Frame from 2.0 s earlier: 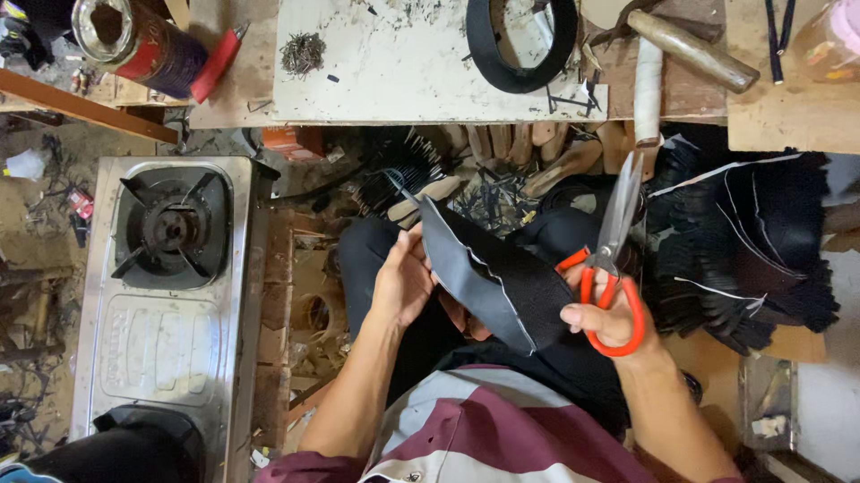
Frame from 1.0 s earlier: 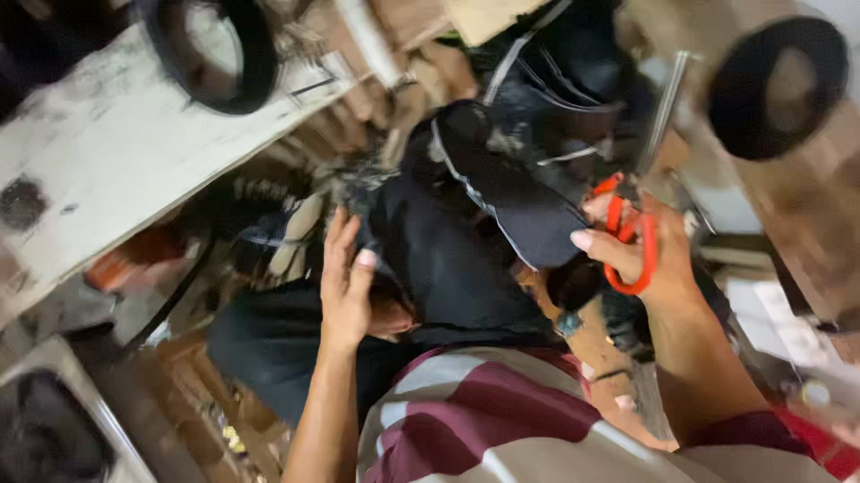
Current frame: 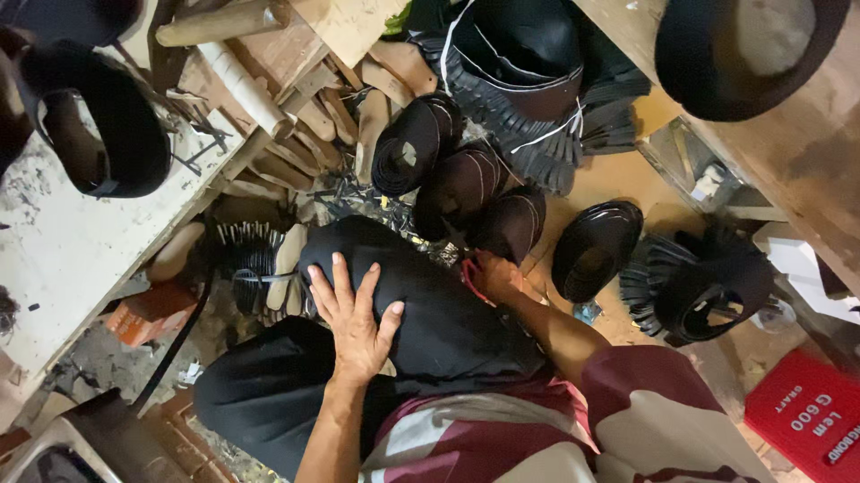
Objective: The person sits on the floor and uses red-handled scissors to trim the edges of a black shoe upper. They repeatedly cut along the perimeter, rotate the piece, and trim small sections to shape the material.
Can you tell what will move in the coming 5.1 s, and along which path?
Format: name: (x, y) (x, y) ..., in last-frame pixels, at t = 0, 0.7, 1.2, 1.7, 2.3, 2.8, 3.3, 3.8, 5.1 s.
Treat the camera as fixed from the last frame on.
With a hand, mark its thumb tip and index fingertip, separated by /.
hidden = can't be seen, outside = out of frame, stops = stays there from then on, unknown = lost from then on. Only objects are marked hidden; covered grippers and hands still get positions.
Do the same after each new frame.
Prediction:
red-handled scissors: (468, 266) (459, 273) (466, 271) hidden hidden (492, 219) (313, 260) (340, 311) (321, 352)
black shoe upper: (94, 121) (94, 121) (94, 121) (94, 121) (94, 121) (295, 308) (334, 321) (284, 375) (273, 363)
left hand: (402, 304)/(375, 266) (400, 311)/(372, 277) (400, 311)/(374, 276) (411, 302)/(385, 264) (152, 205)/(114, 178) (248, 287)/(242, 269) (290, 336)/(274, 306) (276, 353)/(209, 319) (250, 357)/(192, 325)
right hand: (458, 258)/(463, 235) (445, 268)/(459, 267) (449, 259)/(461, 255) (446, 264)/(465, 259) (484, 272)/(500, 266) (467, 239)/(482, 230) (323, 315)/(323, 292) (349, 347)/(350, 316) (330, 386)/(330, 342)

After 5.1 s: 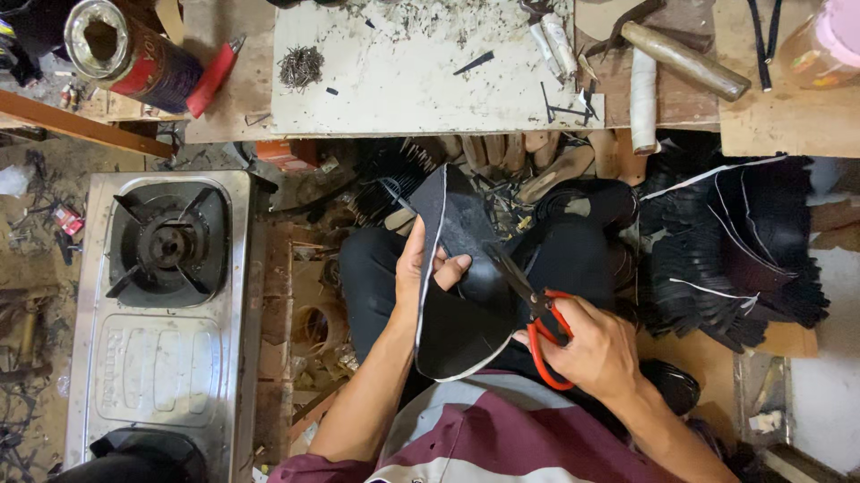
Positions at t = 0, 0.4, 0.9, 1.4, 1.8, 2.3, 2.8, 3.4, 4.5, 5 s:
red-handled scissors: (539, 309) (560, 305) (556, 304) (533, 293) (536, 296) (534, 296) (535, 297) (541, 301) (545, 324) (547, 326)
black shoe upper: (460, 279) (432, 245) (456, 268) (477, 282) (478, 262) (488, 281) (494, 279) (477, 285) (431, 289) (466, 293)
left hand: (467, 264)/(439, 205) (460, 266)/(440, 197) (459, 257)/(425, 198) (478, 262)/(432, 206) (468, 255)/(425, 199) (478, 265)/(433, 209) (481, 267)/(436, 209) (478, 271)/(435, 214) (459, 273)/(437, 229) (457, 272)/(431, 228)
right hand: (523, 336)/(553, 308) (563, 341)/(586, 297) (551, 340)/(574, 300) (540, 320)/(542, 288) (540, 322)/(551, 291) (520, 322)/(541, 289) (537, 319)/(540, 300) (534, 316)/(534, 302) (538, 362)/(556, 324) (538, 359)/(560, 321)

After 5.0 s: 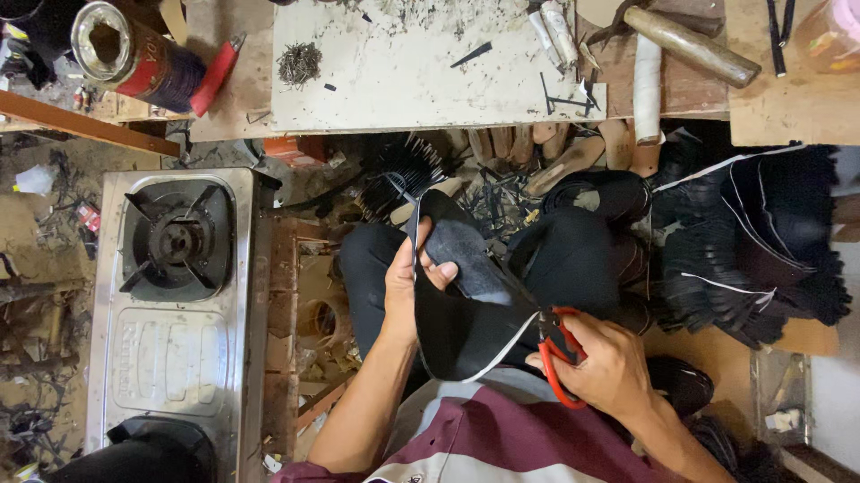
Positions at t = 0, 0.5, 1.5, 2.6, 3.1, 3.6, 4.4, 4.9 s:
red-handled scissors: (544, 322) (539, 317) (540, 314) (540, 307) (539, 304) (533, 292) (549, 283) (551, 288)
black shoe upper: (465, 288) (459, 286) (462, 295) (459, 316) (461, 294) (403, 225) (443, 275) (431, 269)
left hand: (455, 268)/(429, 223) (455, 270)/(429, 225) (451, 268)/(426, 218) (469, 280)/(460, 239) (465, 275)/(454, 232) (440, 262)/(435, 224) (446, 293)/(443, 251) (446, 294)/(444, 248)
right hand: (534, 355)/(557, 318) (524, 353)/(554, 319) (526, 345)/(545, 310) (536, 323)/(542, 297) (529, 321)/(545, 300) (525, 326)/(552, 292) (547, 321)/(574, 277) (561, 328)/(584, 279)

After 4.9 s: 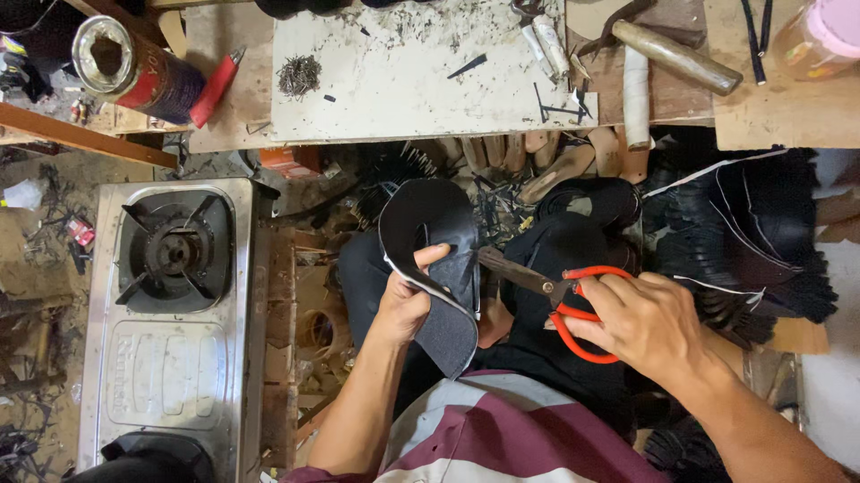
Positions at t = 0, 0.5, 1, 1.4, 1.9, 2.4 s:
red-handled scissors: (552, 288) (545, 281) (553, 266) (593, 257) (545, 304) (598, 288)
black shoe upper: (433, 274) (396, 280) (426, 297) (531, 228) (502, 261) (510, 253)
left hand: (447, 299)/(445, 253) (477, 291)/(469, 241) (499, 296)/(509, 269) (495, 319)/(509, 313) (462, 266)/(481, 237) (499, 274)/(505, 237)
right hand: (563, 328)/(584, 279) (533, 309)/(533, 299) (546, 287)/(533, 272) (582, 243)/(589, 244) (547, 326)/(552, 305) (559, 322)/(574, 295)

